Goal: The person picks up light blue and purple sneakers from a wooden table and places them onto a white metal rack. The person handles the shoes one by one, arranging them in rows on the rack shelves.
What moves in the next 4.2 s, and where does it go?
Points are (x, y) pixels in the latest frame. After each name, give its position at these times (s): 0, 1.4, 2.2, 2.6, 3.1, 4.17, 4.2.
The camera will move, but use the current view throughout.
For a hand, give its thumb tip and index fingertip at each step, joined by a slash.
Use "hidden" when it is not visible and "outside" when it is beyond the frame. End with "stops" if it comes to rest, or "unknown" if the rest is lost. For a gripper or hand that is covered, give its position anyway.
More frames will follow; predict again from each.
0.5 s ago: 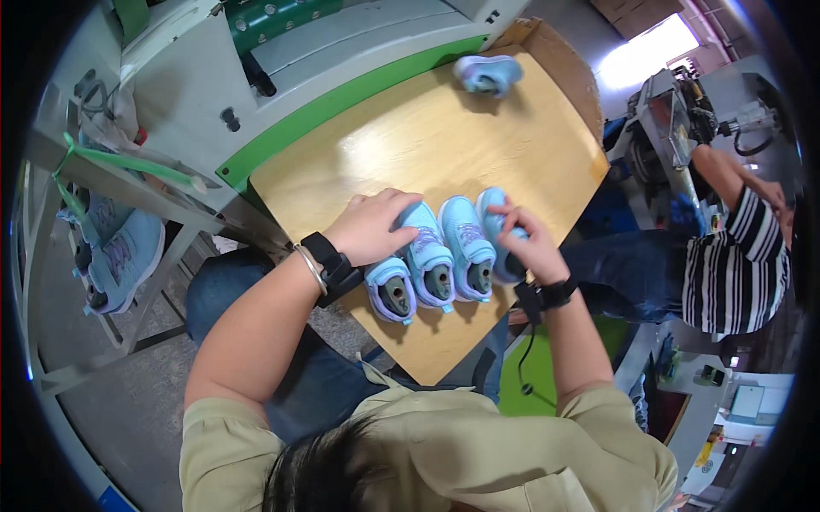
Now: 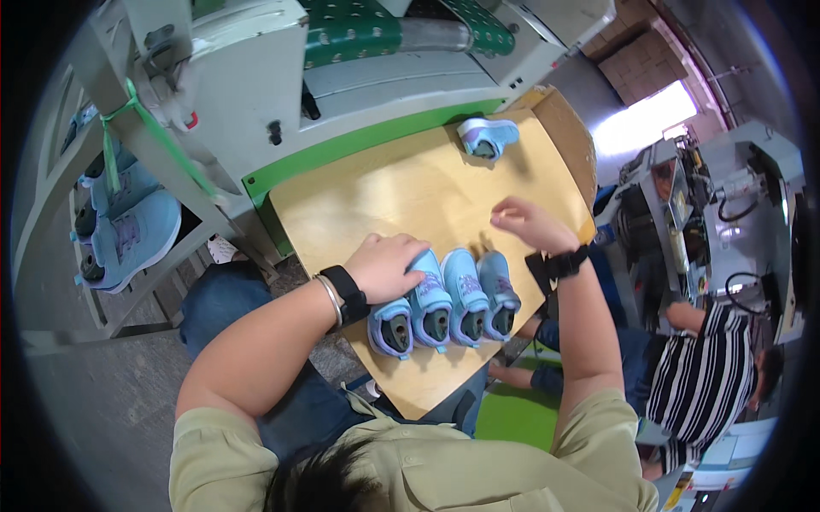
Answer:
light blue and purple sneaker: (487, 137) (484, 222) (358, 18) outside outside stops
light blue and purple sneaker: (498, 294) (498, 294) (501, 293) (595, 89) outside stops
light blue and purple sneaker: hidden hidden hidden (532, 112) (532, 112) (503, 205) (502, 204)
left hand: (421, 278)/(426, 248) (405, 174)/(421, 198) (325, 41)/(375, 40) (324, 52)/(364, 56) (349, 82)/(368, 62) (388, 158)/(399, 153) (389, 162)/(399, 157)
right hand: (495, 221)/(498, 217) (529, 171)/(501, 177) (487, 320)/(519, 291) (587, 130)/(616, 108) (489, 81)/(508, 51) (489, 231)/(509, 211) (488, 226)/(505, 210)

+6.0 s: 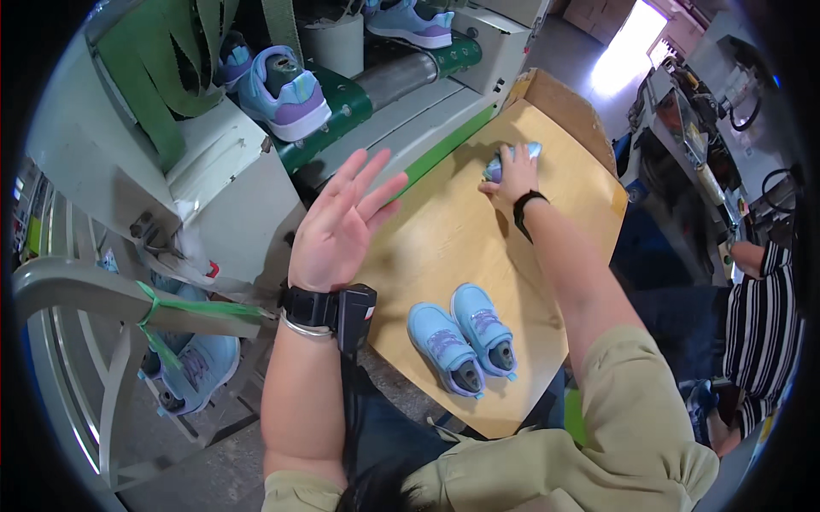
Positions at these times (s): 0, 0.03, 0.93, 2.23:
light blue and purple sneaker: (511, 161) (517, 164) (536, 251) (304, 104)
light blue and purple sneaker: (483, 329) (483, 329) (483, 329) (444, 25)
left hand: (347, 183)/(371, 150) (344, 184)/(368, 153) (452, 258)/(478, 241) (315, 150)/(373, 144)
right hand: (491, 178)/(510, 140) (493, 189)/(508, 145) (555, 299)/(562, 238) (472, 38)/(479, 2)

